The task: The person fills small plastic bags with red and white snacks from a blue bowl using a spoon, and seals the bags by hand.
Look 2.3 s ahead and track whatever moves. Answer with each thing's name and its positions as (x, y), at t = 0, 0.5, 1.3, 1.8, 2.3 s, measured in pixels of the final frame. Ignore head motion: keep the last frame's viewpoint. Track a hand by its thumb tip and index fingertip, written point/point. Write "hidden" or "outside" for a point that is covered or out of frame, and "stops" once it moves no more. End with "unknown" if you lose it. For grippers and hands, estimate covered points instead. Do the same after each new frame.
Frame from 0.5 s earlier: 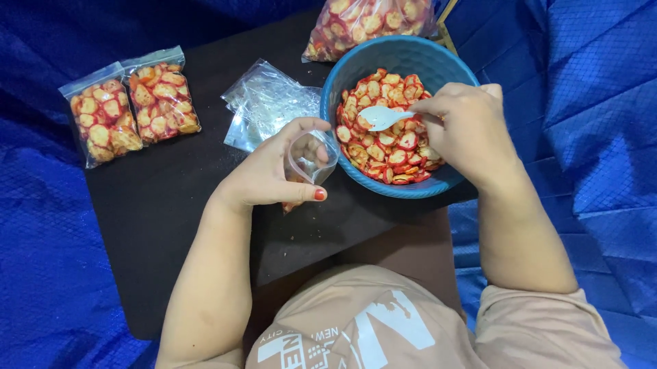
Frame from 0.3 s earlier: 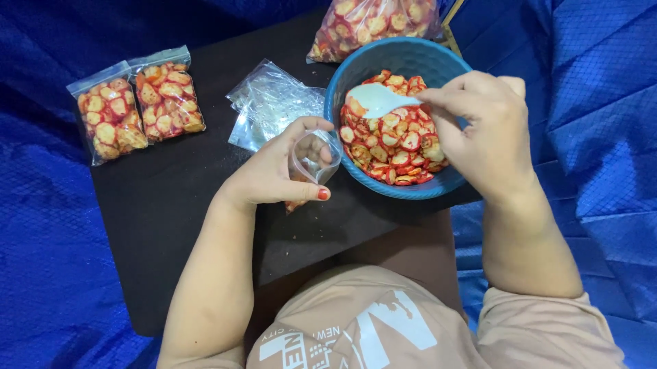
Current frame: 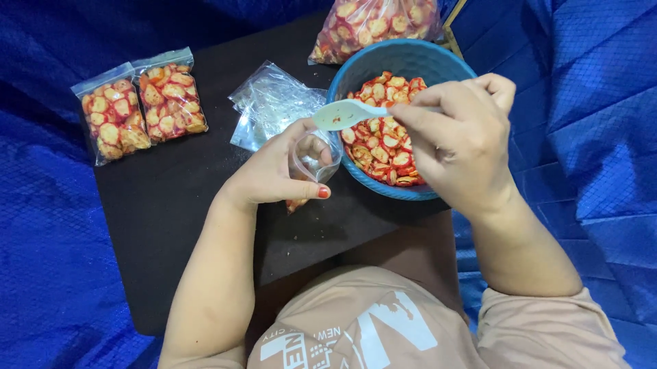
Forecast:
white plastic spoon: (354, 113) (390, 101) (385, 104) (350, 109) (389, 108)
right hand: (419, 106)/(390, 117) (440, 107)/(414, 95) (423, 102)/(412, 102) (421, 104)/(389, 113) (437, 116)/(414, 105)

